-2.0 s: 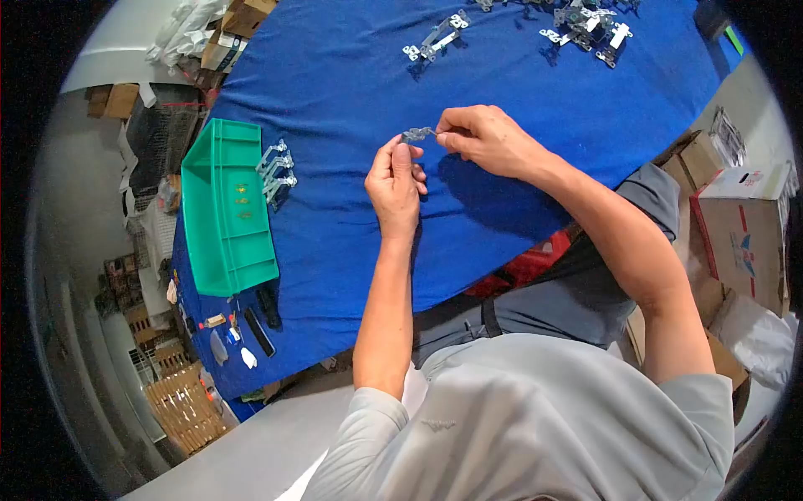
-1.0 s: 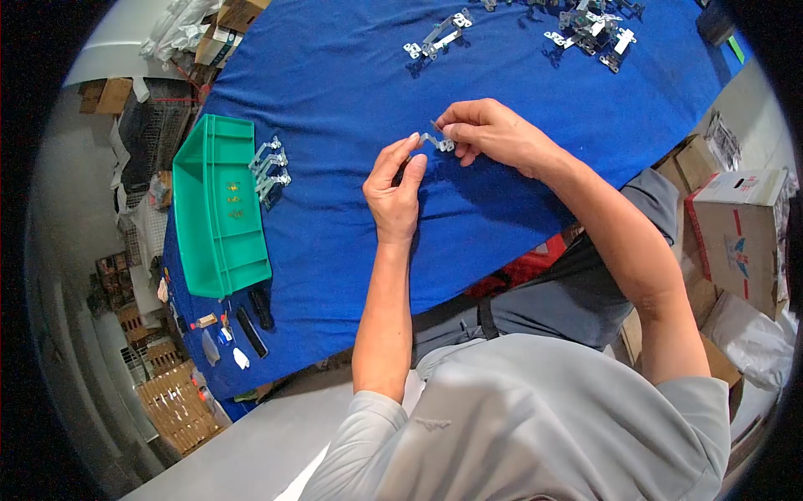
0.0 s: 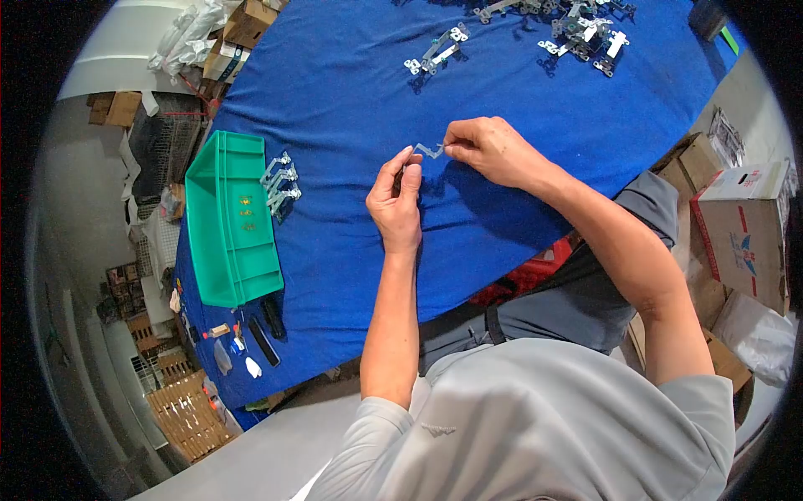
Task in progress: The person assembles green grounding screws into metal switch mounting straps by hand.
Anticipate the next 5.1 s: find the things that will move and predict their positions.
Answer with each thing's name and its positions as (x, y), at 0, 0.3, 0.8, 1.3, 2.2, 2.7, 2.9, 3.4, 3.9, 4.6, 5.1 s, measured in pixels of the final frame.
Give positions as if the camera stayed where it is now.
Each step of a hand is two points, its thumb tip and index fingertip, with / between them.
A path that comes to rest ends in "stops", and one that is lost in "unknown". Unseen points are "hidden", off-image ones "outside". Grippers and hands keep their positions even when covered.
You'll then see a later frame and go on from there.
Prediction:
left hand: (413, 164)/(407, 149) (423, 168)/(415, 151) (398, 159)/(402, 148) (411, 165)/(408, 148) (400, 160)/(404, 152) (420, 168)/(414, 152) (424, 169)/(418, 153) (399, 160)/(405, 152) (413, 165)/(408, 150) stops

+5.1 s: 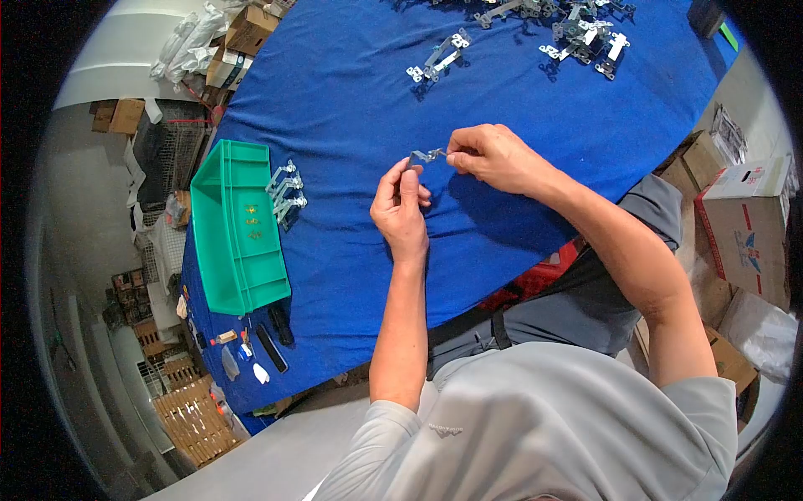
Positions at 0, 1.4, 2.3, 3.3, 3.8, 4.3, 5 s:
metal switch mounting strap: (415, 157) (423, 155) (411, 155) (422, 157) (415, 156) (433, 157) (414, 156)
small thin metal pin: (443, 154) (444, 151) (437, 151) (448, 121) (444, 153) stops
right hand: (451, 159)/(456, 160) (453, 156)/(454, 158) (444, 158)/(449, 166) (449, 135)/(452, 144) (451, 158)/(456, 158) (448, 152)/(445, 157) (450, 156)/(454, 158)

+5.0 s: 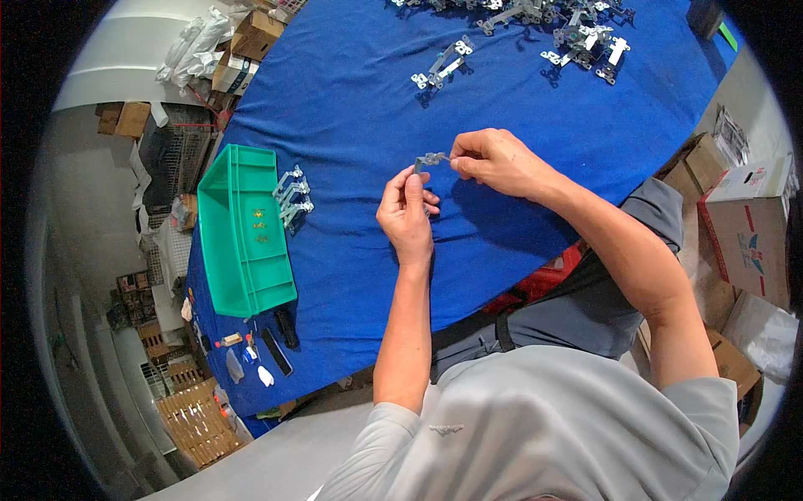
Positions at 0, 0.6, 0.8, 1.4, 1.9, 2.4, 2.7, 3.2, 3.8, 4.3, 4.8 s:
metal switch mounting strap: (419, 163) (438, 163) (445, 164) (419, 164) (435, 162) (448, 163) (421, 167) (424, 162) (430, 160) (434, 162) (421, 162)
small thin metal pin: (447, 158) (445, 155) (447, 136) (447, 160) (444, 148) (453, 137) (448, 142) (452, 150) (450, 151) (455, 119) (451, 154)
left hand: (414, 175)/(416, 167) (432, 179)/(426, 167) (437, 179)/(432, 168) (413, 175)/(416, 167) (432, 182)/(422, 166) (442, 182)/(435, 164) (413, 175)/(419, 166) (423, 175)/(423, 162) (430, 180)/(421, 160) (430, 181)/(425, 164) (423, 178)/(417, 164)
right hand: (454, 162)/(458, 164) (451, 160)/(452, 165) (451, 145)/(454, 151) (455, 165)/(460, 165) (453, 157)/(449, 160) (456, 145)/(460, 155) (456, 148)/(459, 152) (458, 158)/(462, 155) (458, 154)/(459, 155) (457, 131)/(457, 137) (460, 161)/(460, 158)

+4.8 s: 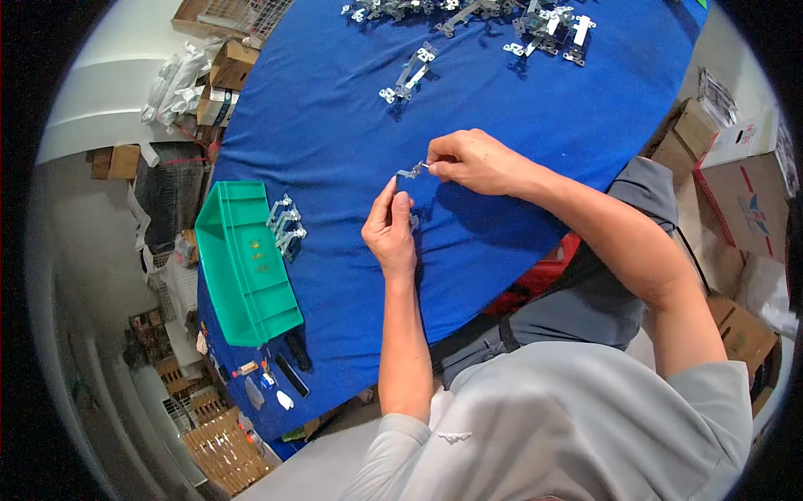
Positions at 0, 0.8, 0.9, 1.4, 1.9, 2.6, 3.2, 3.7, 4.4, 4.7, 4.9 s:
small thin metal pin: (425, 165) (422, 146) (420, 165) (421, 169) (419, 168) (418, 170) (420, 169) (422, 163) (416, 171) (420, 169) (421, 166)
right hand: (435, 171)/(435, 167) (429, 154)/(435, 161) (426, 169)/(432, 175) (428, 173)/(434, 175) (427, 170)/(428, 162) (426, 173)/(429, 173) (427, 173)/(431, 172) (428, 168)/(431, 162) (423, 173)/(427, 174) (427, 171)/(431, 167) (431, 171)/(433, 163)

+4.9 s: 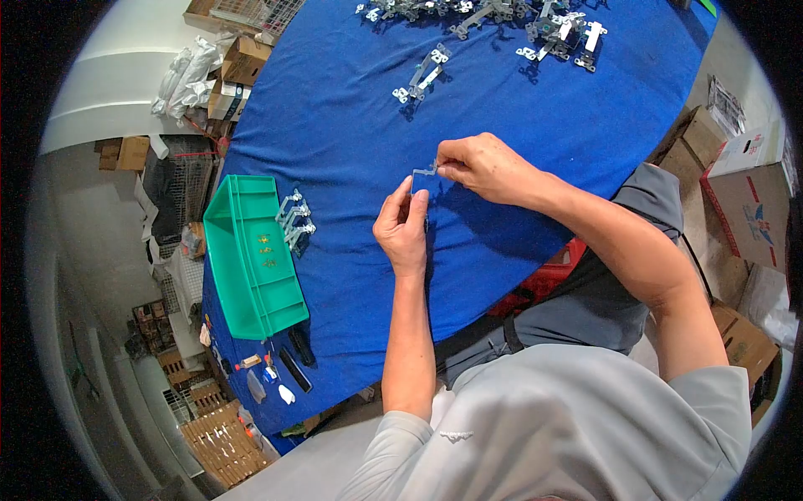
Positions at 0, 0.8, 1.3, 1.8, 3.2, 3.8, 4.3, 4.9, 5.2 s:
right hand: (443, 171)/(445, 163) (436, 174)/(441, 172) (440, 169)/(445, 163) (434, 160)/(436, 149) (435, 165)/(439, 158) (436, 174)/(444, 173) (442, 171)/(446, 162) (437, 166)/(440, 167) (437, 173)/(440, 175)

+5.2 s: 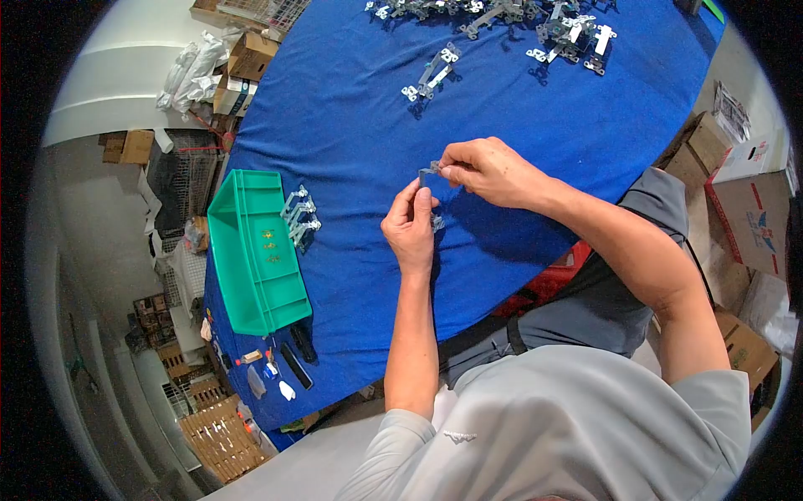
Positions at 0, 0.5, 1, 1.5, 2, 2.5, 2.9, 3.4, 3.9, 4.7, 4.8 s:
small thin metal pin: (438, 169) (441, 164) (439, 146) (437, 169) (440, 164) (439, 143) (436, 167) (442, 163) (435, 148) (442, 164) (444, 163)
right hand: (445, 172)/(449, 174) (447, 171)/(452, 163) (446, 150)/(448, 147) (444, 172)/(449, 170) (447, 168)/(449, 157) (445, 153)/(448, 151) (443, 172)/(449, 172) (451, 168)/(454, 158) (444, 156)/(447, 151) (453, 167)/(459, 161) (455, 170)/(460, 165)

